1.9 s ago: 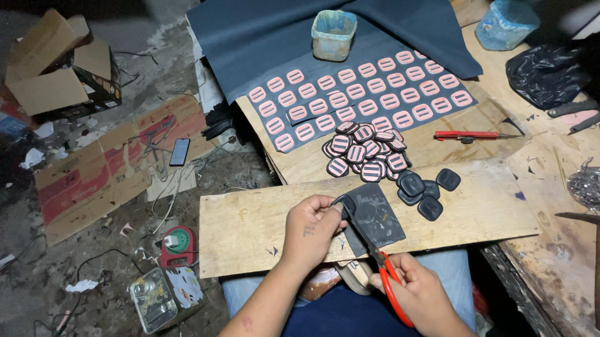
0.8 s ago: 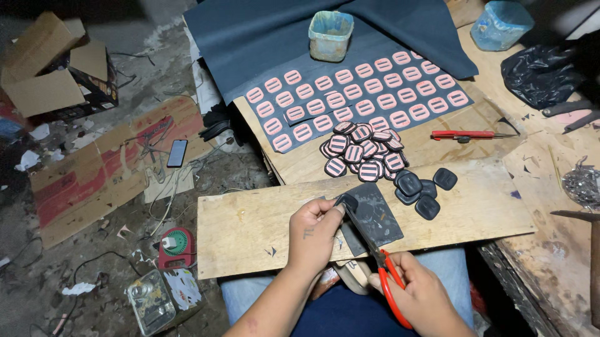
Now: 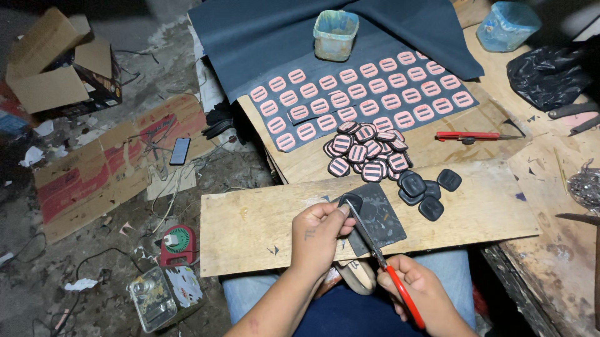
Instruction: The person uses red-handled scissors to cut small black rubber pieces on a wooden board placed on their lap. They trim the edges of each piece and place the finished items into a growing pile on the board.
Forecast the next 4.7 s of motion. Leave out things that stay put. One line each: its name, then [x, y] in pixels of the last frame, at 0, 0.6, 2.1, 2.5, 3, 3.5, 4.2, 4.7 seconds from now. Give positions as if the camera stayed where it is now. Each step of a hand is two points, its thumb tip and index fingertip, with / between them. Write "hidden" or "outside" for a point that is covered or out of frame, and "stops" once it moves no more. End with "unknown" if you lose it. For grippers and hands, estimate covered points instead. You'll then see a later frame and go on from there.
red-handled scissors: [381, 259] [393, 264] [382, 258] [384, 256] [382, 258] stops
black rubber piece: [350, 204] [360, 195] [411, 183] stops
black rubber piece: hidden hidden [355, 197] [352, 197] [352, 201] [349, 205] [347, 198] [343, 198]
left hand: [345, 208]/[349, 212] [357, 196]/[355, 188] [346, 190]/[352, 195] [339, 188]/[348, 191] [342, 193]/[350, 202] [341, 196]/[347, 208] [337, 200]/[340, 199] [330, 191]/[340, 201]
right hand: [380, 275]/[382, 279] [389, 287]/[387, 277] [385, 271]/[375, 273] [401, 268]/[374, 273] [381, 274]/[377, 271] [380, 276]/[385, 278] [380, 275]/[376, 273] [380, 271]/[376, 275]

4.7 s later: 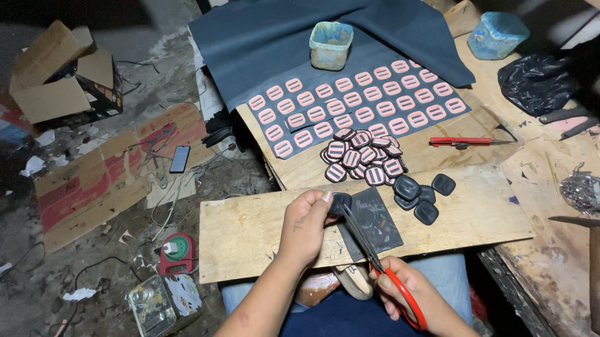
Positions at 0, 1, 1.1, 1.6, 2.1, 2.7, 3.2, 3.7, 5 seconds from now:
left hand: [328, 196]/[337, 206] [334, 204]/[338, 214] [332, 202]/[336, 212] [334, 205]/[339, 213] [333, 205]/[340, 214] [333, 208]/[333, 196] [331, 206]/[334, 206] [331, 203]/[340, 209] [334, 210]/[334, 205]
right hand: [378, 275]/[375, 280] [375, 281]/[380, 286] [376, 280]/[379, 286] [380, 277]/[376, 282] [378, 276]/[377, 284] [378, 281]/[379, 280] [374, 286]/[374, 280] [383, 280]/[372, 281] [370, 288]/[382, 274]

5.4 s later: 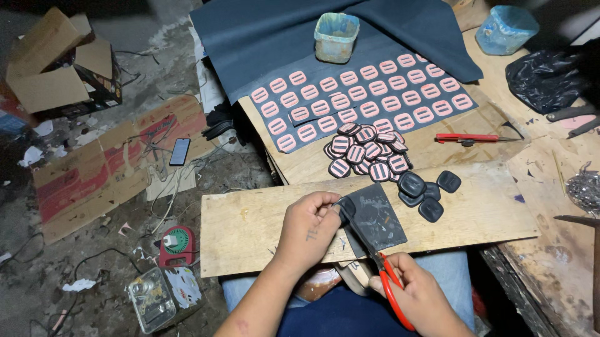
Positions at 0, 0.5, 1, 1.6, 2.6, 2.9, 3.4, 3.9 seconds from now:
left hand: [339, 209]/[342, 203] [338, 209]/[341, 204] [337, 209]/[338, 193] [329, 200]/[333, 205] [335, 204]/[342, 211] stops
right hand: [374, 284]/[379, 272] [374, 282]/[382, 273] [374, 285]/[388, 277] [379, 284]/[376, 278] [380, 277]/[384, 280] stops

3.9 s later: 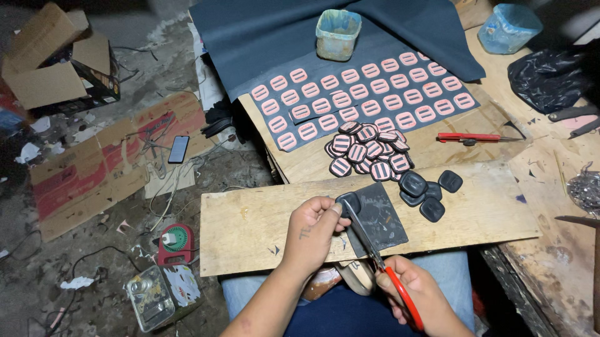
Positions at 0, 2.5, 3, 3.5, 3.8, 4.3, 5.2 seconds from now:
red-handled scissors: [380, 262] [428, 254] [425, 251] [420, 253] [416, 254] [405, 257] [386, 262]
black rubber piece: [348, 205] [433, 184] stops
black rubber piece with pink back: [340, 167] [340, 167] [340, 167] [340, 167] [339, 167] [350, 178] [356, 201]
right hand: [380, 275]/[381, 282] [433, 268]/[410, 258] [428, 265]/[405, 255] [421, 267]/[404, 260] [418, 272]/[400, 262] [408, 271]/[391, 266] [388, 276]/[380, 275]

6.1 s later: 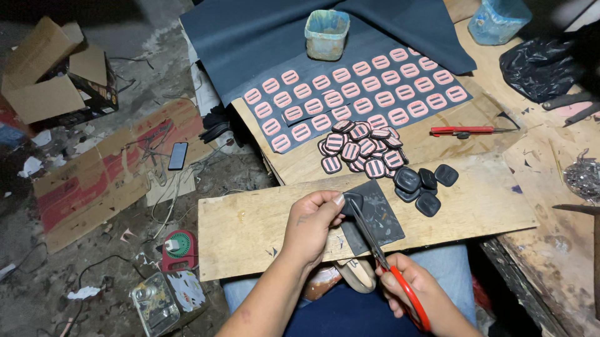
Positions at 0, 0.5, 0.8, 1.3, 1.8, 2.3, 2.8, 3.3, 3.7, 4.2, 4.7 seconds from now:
black rubber piece with pink back: [351, 204] [349, 206] [349, 207] [350, 197] [342, 206] [345, 210] [340, 198] [345, 204] [346, 206] [340, 196] [344, 205]
left hand: [342, 200]/[347, 201] [340, 200]/[346, 203] [339, 200]/[345, 204] [344, 203]/[343, 192] [331, 195]/[337, 201] [335, 199]/[342, 209] [333, 198]/[332, 200] [332, 199]/[339, 204] [335, 201]/[342, 207] [337, 203]/[333, 197] [332, 197]/[336, 202]

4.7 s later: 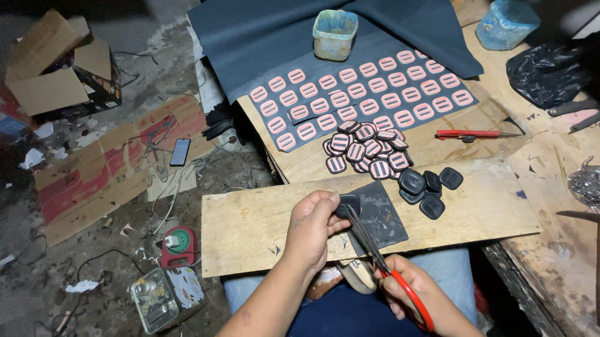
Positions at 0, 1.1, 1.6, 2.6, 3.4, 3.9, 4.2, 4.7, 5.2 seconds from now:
red-handled scissors: [382, 265] [380, 263] [401, 255] [382, 261] stops
black rubber piece with pink back: [347, 206] [348, 207] [391, 191] [407, 196] stops
left hand: [335, 197]/[339, 202] [336, 195]/[345, 207] [378, 184]/[378, 176] [344, 198]/[345, 190] [341, 199]/[347, 194] [340, 201]/[345, 195] [339, 204]/[340, 185] [333, 194]/[340, 201] [335, 192]/[345, 206]
right hand: [384, 280]/[379, 280] [380, 280]/[383, 281] [401, 275]/[393, 270] [382, 278]/[379, 274] [387, 272]/[379, 279] [381, 277]/[385, 282] [385, 278]/[382, 277] stops

